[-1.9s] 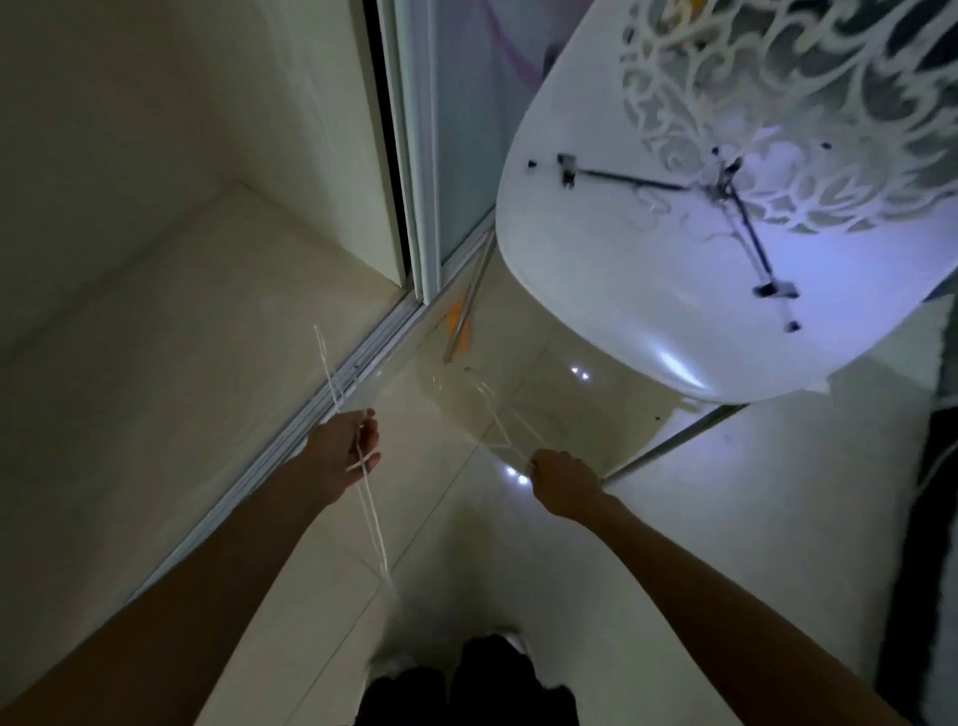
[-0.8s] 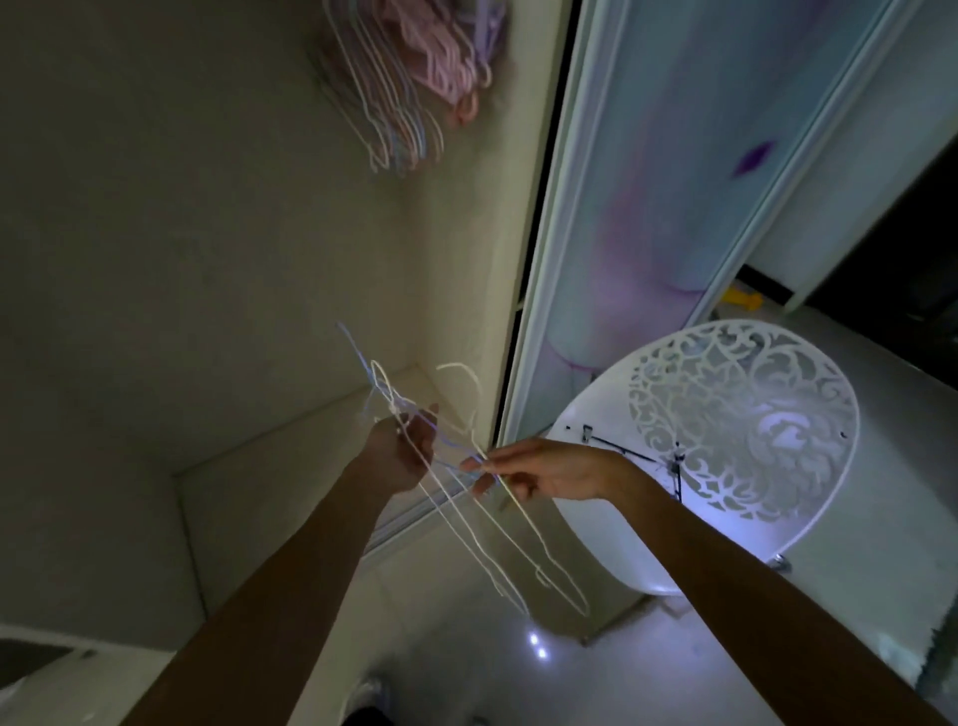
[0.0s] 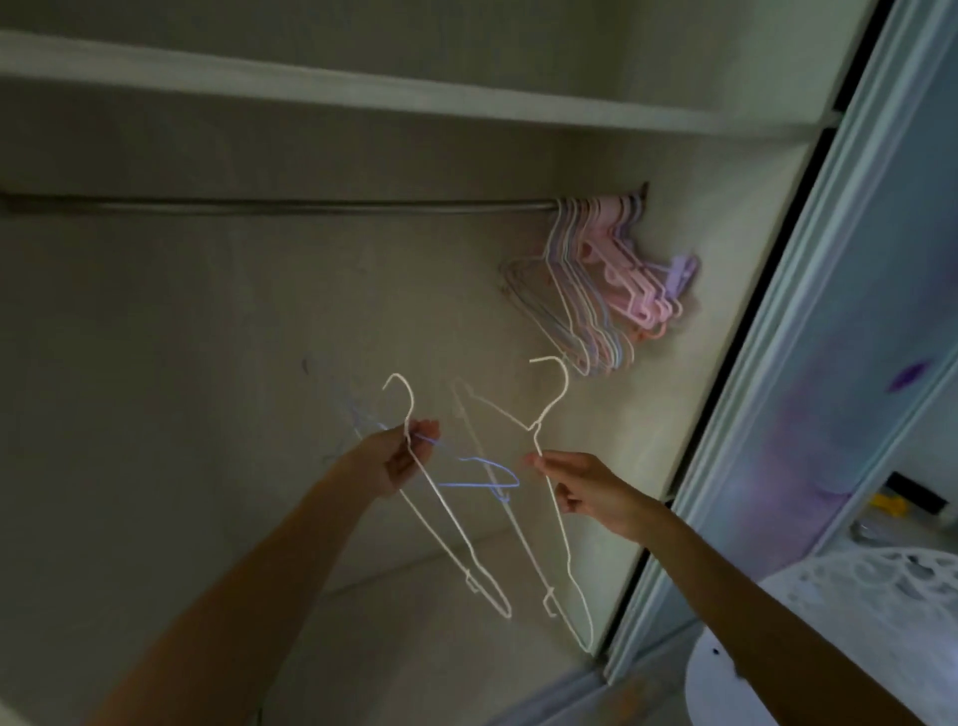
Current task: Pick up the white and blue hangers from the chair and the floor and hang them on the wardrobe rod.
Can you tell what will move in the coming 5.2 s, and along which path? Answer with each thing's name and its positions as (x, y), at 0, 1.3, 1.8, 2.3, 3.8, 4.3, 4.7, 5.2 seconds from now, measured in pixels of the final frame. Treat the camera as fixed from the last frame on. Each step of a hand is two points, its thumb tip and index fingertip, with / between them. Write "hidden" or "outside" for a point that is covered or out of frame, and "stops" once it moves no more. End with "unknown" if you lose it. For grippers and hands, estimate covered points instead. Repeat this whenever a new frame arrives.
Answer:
white wire hanger: (527, 501) (514, 329) (545, 317) (554, 307) hidden hidden hidden hidden
white wire hanger: (434, 509) (405, 384) (410, 385) (406, 393) (364, 432) (379, 405) (410, 387) (390, 381)
blue wire hanger: (427, 457) (409, 305) (426, 300) (417, 313) (507, 304) (514, 292) (465, 282) (542, 293)
left hand: (413, 428)/(429, 429) (392, 312)/(403, 310) (395, 311)/(409, 309) (394, 314)/(406, 313) (341, 344)/(353, 331) (376, 319)/(382, 327) (400, 283)/(412, 296) (397, 295)/(406, 303)
right hand: (538, 461)/(520, 461) (489, 222)/(503, 191) (522, 225)/(520, 193) (530, 221)/(536, 176) (543, 287)/(546, 291) (530, 299)/(534, 307) (467, 215)/(470, 184) (530, 231)/(525, 200)

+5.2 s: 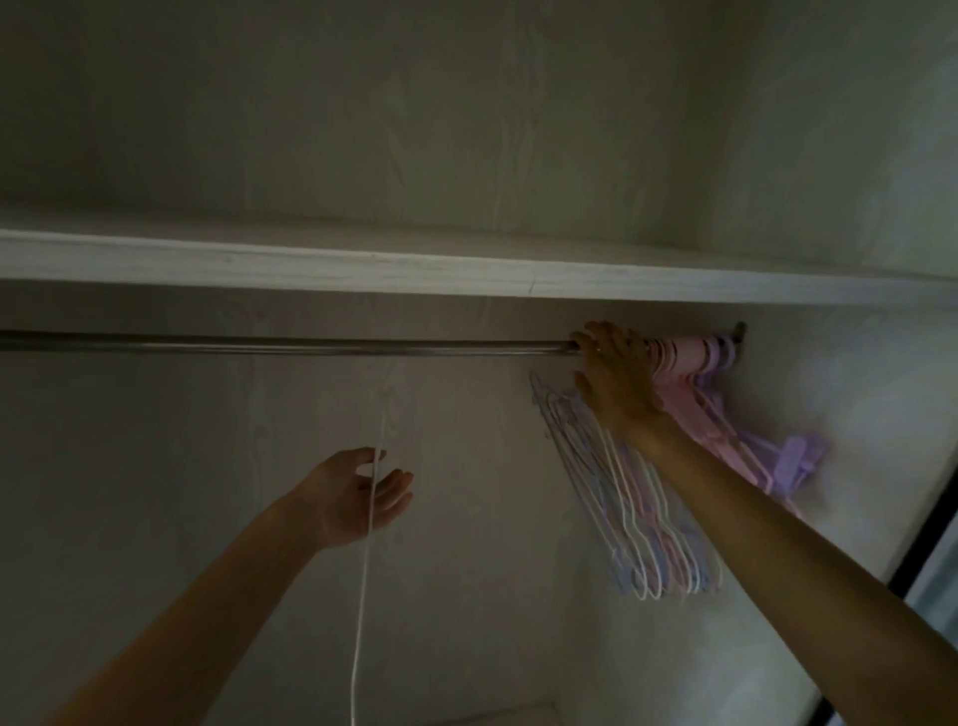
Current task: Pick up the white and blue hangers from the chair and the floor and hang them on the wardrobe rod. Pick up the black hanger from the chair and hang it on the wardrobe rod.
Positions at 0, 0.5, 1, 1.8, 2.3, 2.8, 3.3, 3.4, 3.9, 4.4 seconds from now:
white wire hanger: (365, 576) (430, 588) (571, 498) (545, 491) (600, 483) (591, 477) hidden hidden hidden hidden
left hand: (392, 459)/(402, 470) (426, 448)/(442, 454) (461, 384)/(460, 353) (458, 421)/(445, 326) (472, 422)/(444, 328) (464, 420)/(438, 329) (673, 703)/(688, 693) outside outside outside
right hand: (581, 378)/(578, 339) (486, 449)/(501, 457) (547, 427)/(539, 442) (515, 369)/(532, 318) (592, 391)/(594, 348) (629, 426)/(622, 393) outside outside outside outside

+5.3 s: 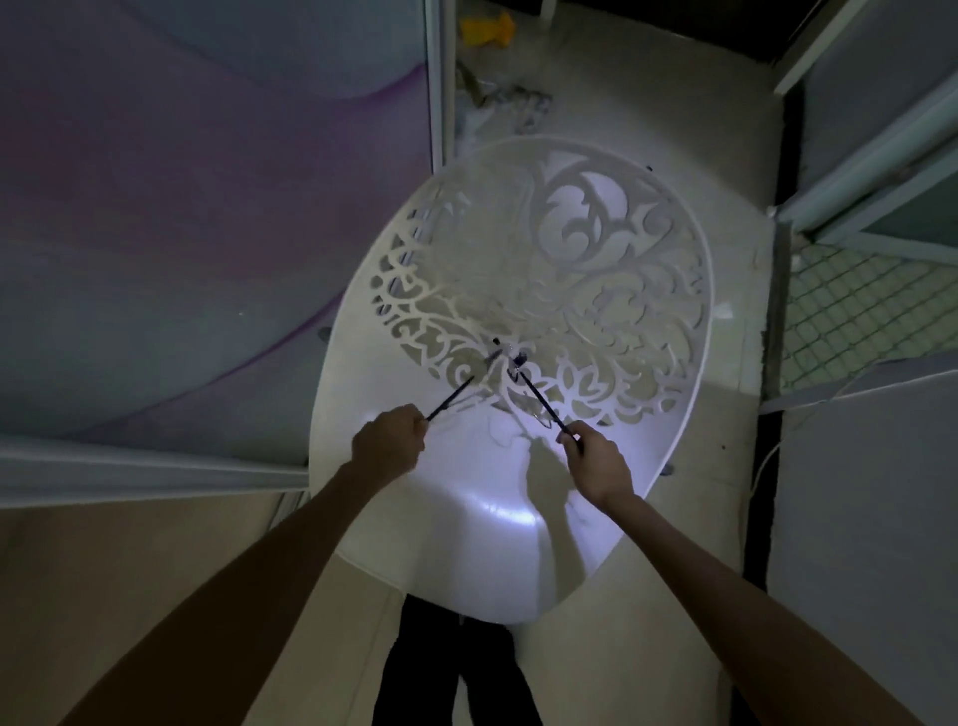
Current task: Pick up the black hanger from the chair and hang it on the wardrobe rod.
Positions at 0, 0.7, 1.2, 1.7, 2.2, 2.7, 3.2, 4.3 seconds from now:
black clip hanger: (545, 404) (338, 604) hidden hidden hidden hidden hidden hidden
black clip hanger: (442, 407) outside hidden hidden hidden hidden hidden hidden
left hand: (421, 419)/(422, 431) outside unknown
right hand: (567, 434)/(560, 441) (343, 634)/(353, 654) unknown

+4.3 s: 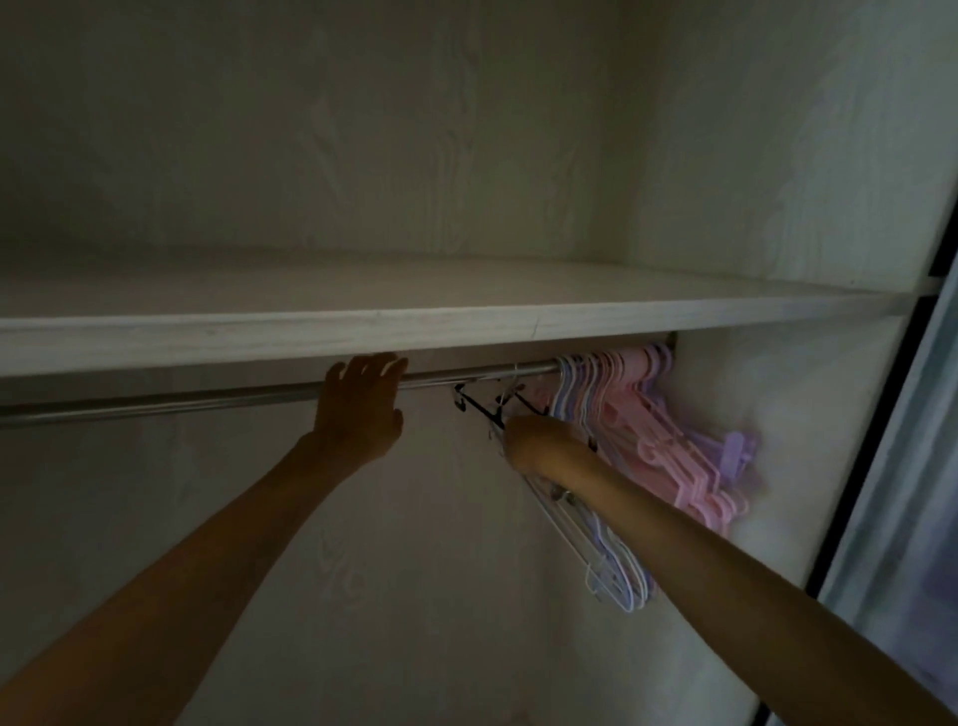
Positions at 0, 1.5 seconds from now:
black clip hanger: (506, 430) (545, 429)
right hand: (520, 442)/(519, 433) (541, 395)/(539, 356)

